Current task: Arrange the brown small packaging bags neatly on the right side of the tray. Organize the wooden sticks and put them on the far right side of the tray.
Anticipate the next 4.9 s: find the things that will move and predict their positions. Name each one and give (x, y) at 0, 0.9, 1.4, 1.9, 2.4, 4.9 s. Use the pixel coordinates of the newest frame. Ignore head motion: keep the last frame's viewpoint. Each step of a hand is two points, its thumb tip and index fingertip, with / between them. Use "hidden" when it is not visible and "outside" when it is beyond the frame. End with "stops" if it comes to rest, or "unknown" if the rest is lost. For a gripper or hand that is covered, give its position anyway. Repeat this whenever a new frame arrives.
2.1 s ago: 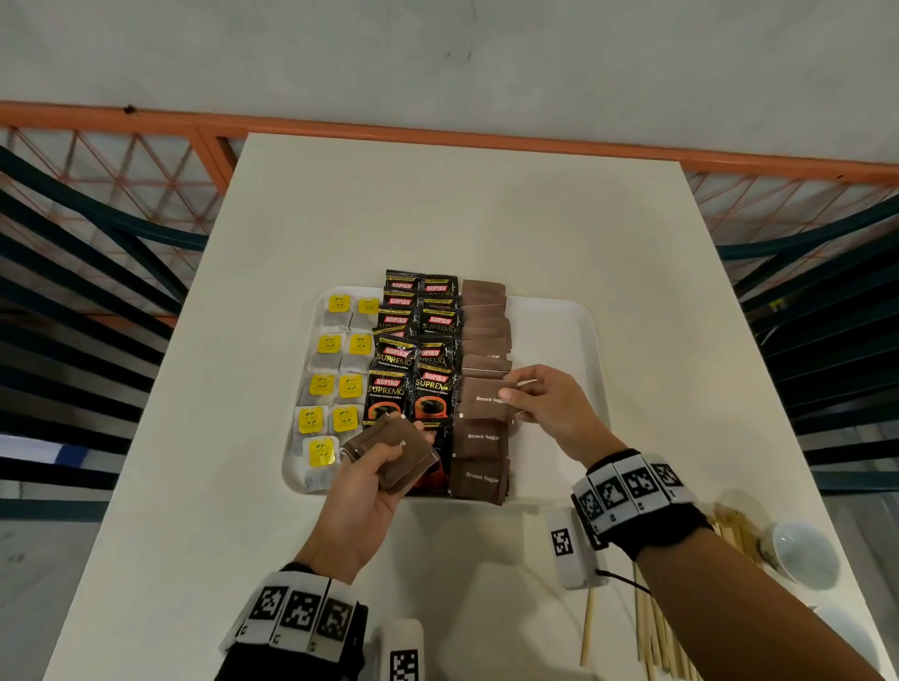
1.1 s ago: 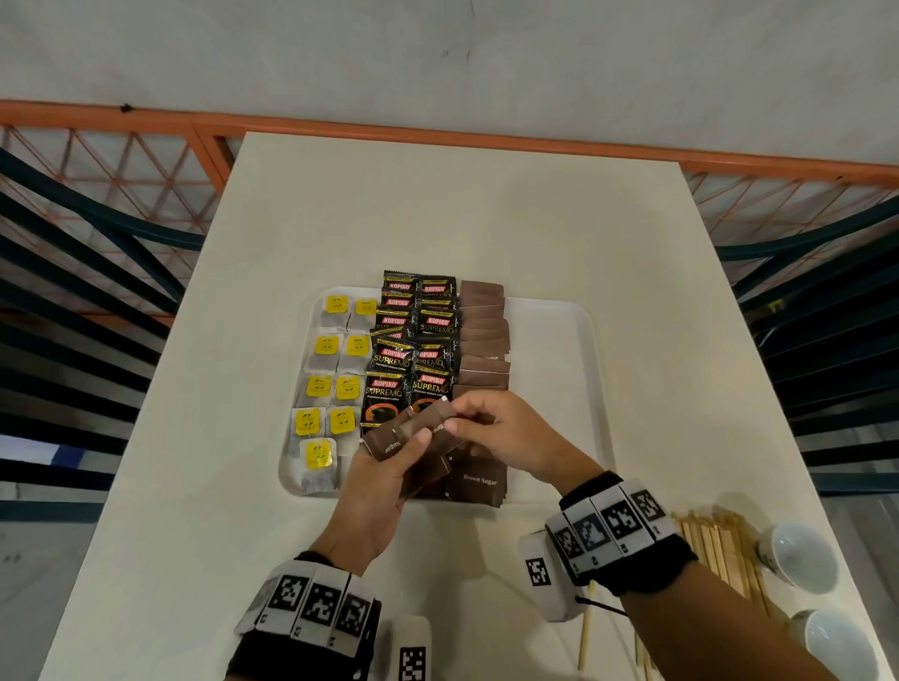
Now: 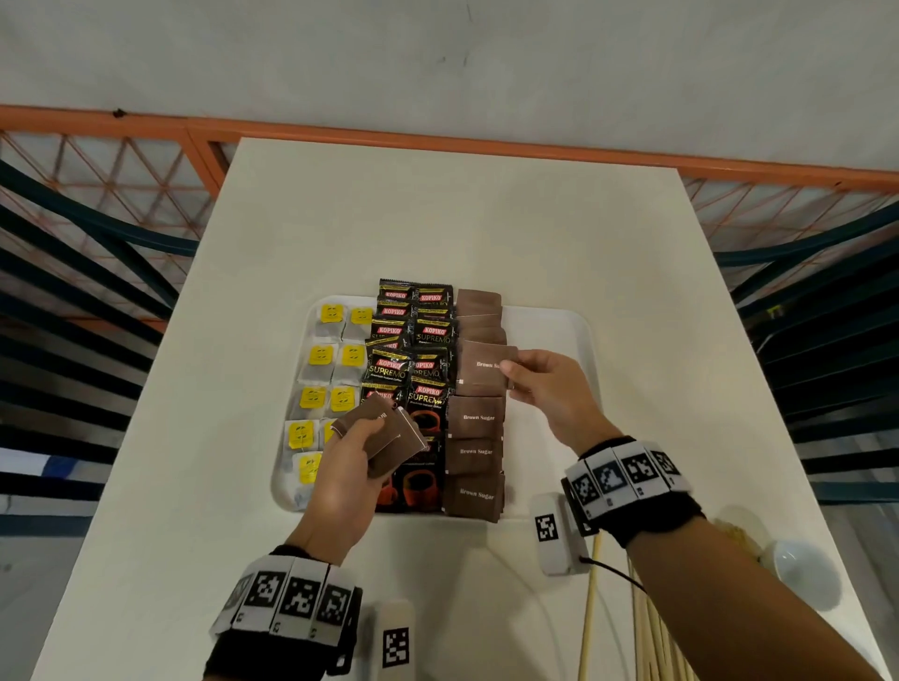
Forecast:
stack of brown sugar packets: (384, 433) (406, 423) (406, 426) (445, 359) (470, 317) hidden
brown sugar packet: (486, 365) (475, 386) stops
brown sugar packet: hidden hidden (464, 381) (548, 315) (546, 313) hidden
left hand: (381, 419)/(386, 398) (414, 419)/(421, 394) (399, 420)/(403, 384) (436, 347)/(442, 327) (455, 331)/(465, 311) unknown
right hand: (501, 363)/(502, 359) (437, 391)/(435, 387) (474, 367)/(463, 360) (534, 331)/(549, 297) (546, 319)/(540, 311) unknown

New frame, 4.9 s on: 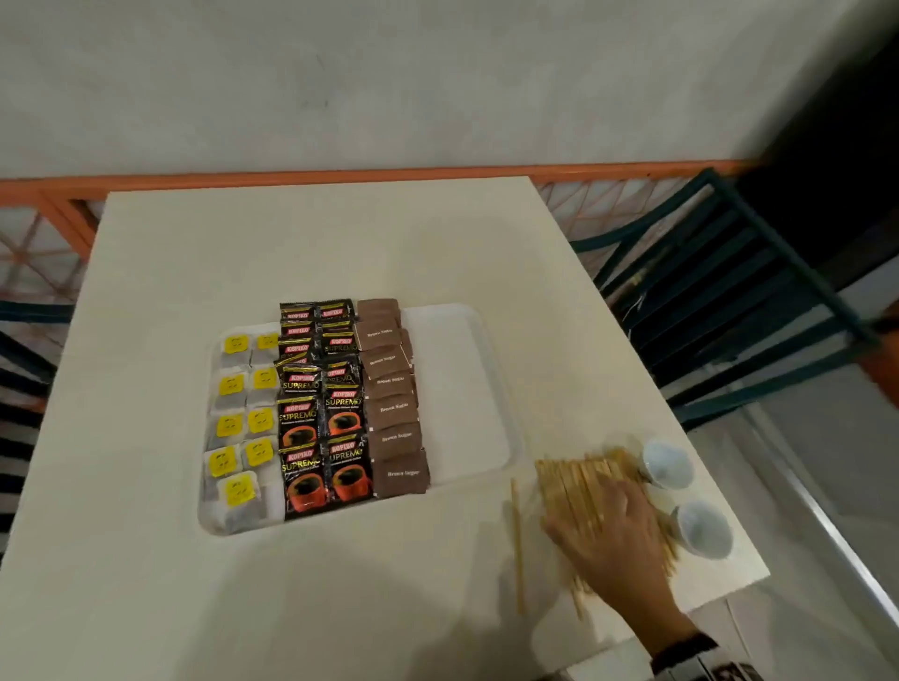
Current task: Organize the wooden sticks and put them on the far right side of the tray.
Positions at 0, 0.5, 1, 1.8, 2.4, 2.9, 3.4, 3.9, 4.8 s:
bundle of wooden sticks: hidden hidden hidden (570, 632) (554, 641) (559, 645) (558, 661) outside (640, 611)

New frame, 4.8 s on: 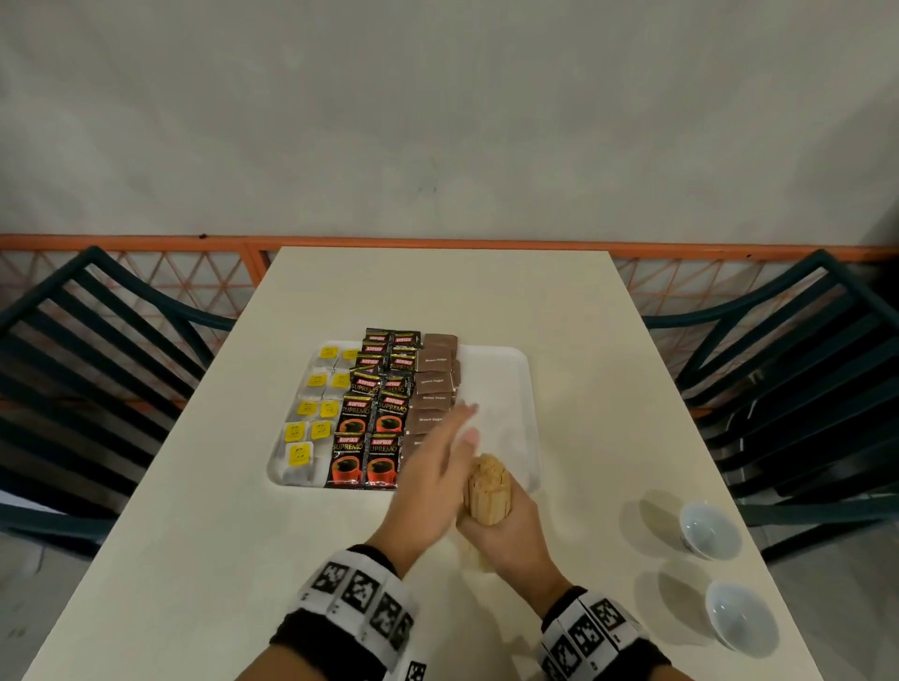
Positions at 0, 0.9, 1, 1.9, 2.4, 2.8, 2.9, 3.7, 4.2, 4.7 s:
bundle of wooden sticks: (489, 494) (485, 452) (482, 468) (477, 483) (474, 491) (484, 458) (484, 451) (494, 407) (495, 409) (493, 415)
left hand: (474, 426)/(487, 400) (453, 450)/(480, 464) (426, 447)/(457, 463) (496, 484)/(503, 469) (468, 424)/(454, 392) (475, 427)/(479, 438) (478, 422)/(484, 432) (485, 395)/(492, 402) (481, 409)/(480, 419) (477, 445)/(486, 422)
right hand: (452, 506)/(460, 481) (441, 451)/(452, 437) (440, 473)/(449, 460) (448, 495)/(441, 484) (441, 496)/(445, 471) (454, 460)/(453, 445) (454, 452)/(454, 442) (481, 407)/(482, 408) (514, 397)/(518, 411) (521, 387)/(504, 377)

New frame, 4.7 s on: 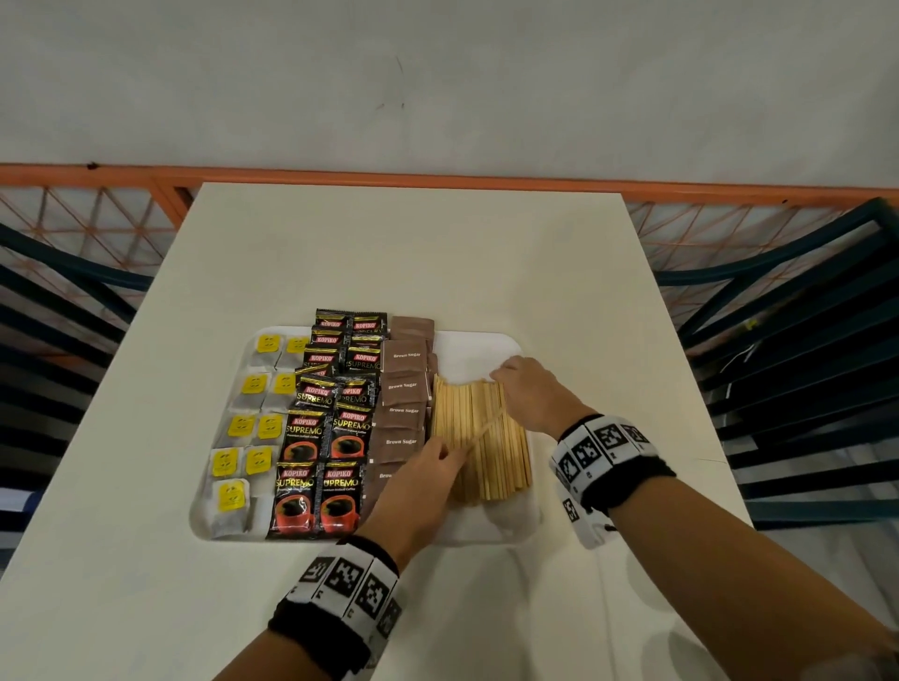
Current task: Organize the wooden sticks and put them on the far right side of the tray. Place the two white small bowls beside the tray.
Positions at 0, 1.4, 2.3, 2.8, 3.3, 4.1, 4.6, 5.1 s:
bundle of wooden sticks: (479, 440) (416, 298) stops
white tray with packets: (371, 431) (381, 432) (348, 372) (335, 311) (331, 290) stops
small white bowl: (735, 587) (735, 587) (735, 587) (735, 587) (735, 587) (735, 587) (729, 589) (707, 580)
small white bowl: (760, 680) (760, 680) (760, 680) (760, 680) (760, 680) (760, 680) outside (747, 680)
left hand: (458, 480)/(469, 445) (252, 561)/(215, 501) (191, 468)/(191, 432) (199, 385)/(198, 364) (197, 360)/(198, 343) (501, 528)/(521, 521) (732, 637)/(769, 579) (742, 626)/(754, 549)
right hand: (513, 394)/(491, 376) (498, 530)/(531, 478) (458, 462)/(468, 427) (431, 384)/(450, 346) (424, 362)/(446, 327) (561, 629)/(558, 602) outside/(785, 661) outside/(779, 634)

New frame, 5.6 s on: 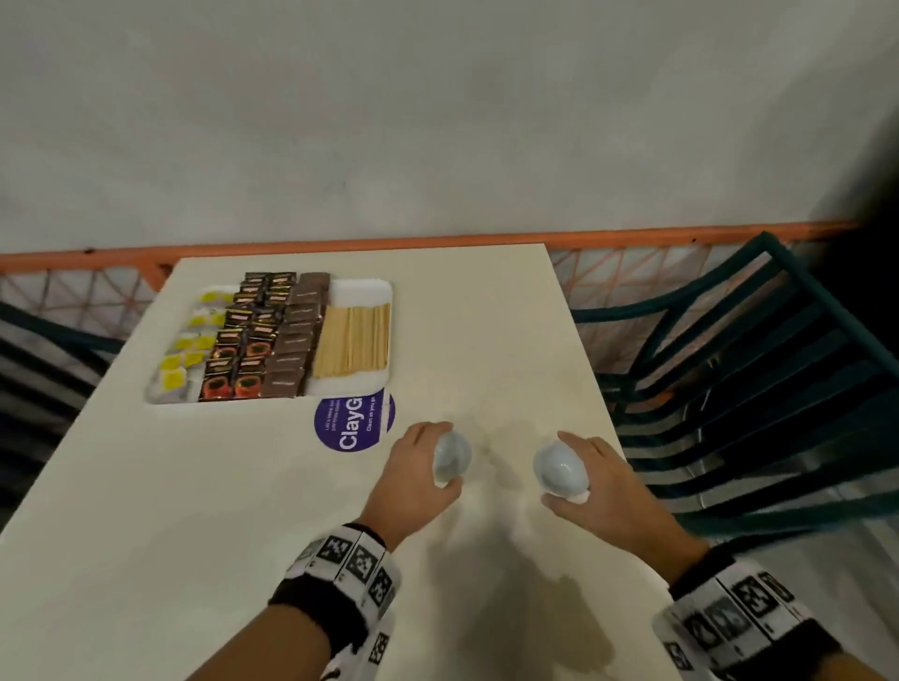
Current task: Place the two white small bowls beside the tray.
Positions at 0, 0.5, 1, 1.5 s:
small white bowl: (451, 456) (413, 353) (406, 329) (405, 328)
small white bowl: (560, 469) (444, 311) (407, 292) (408, 290)
left hand: (462, 477)/(452, 423) (427, 368)/(413, 328) (423, 344)/(401, 307) (422, 342)/(398, 306)
right hand: (538, 503)/(557, 434) (441, 339)/(451, 295) (405, 314)/(416, 278) (408, 314)/(424, 272)

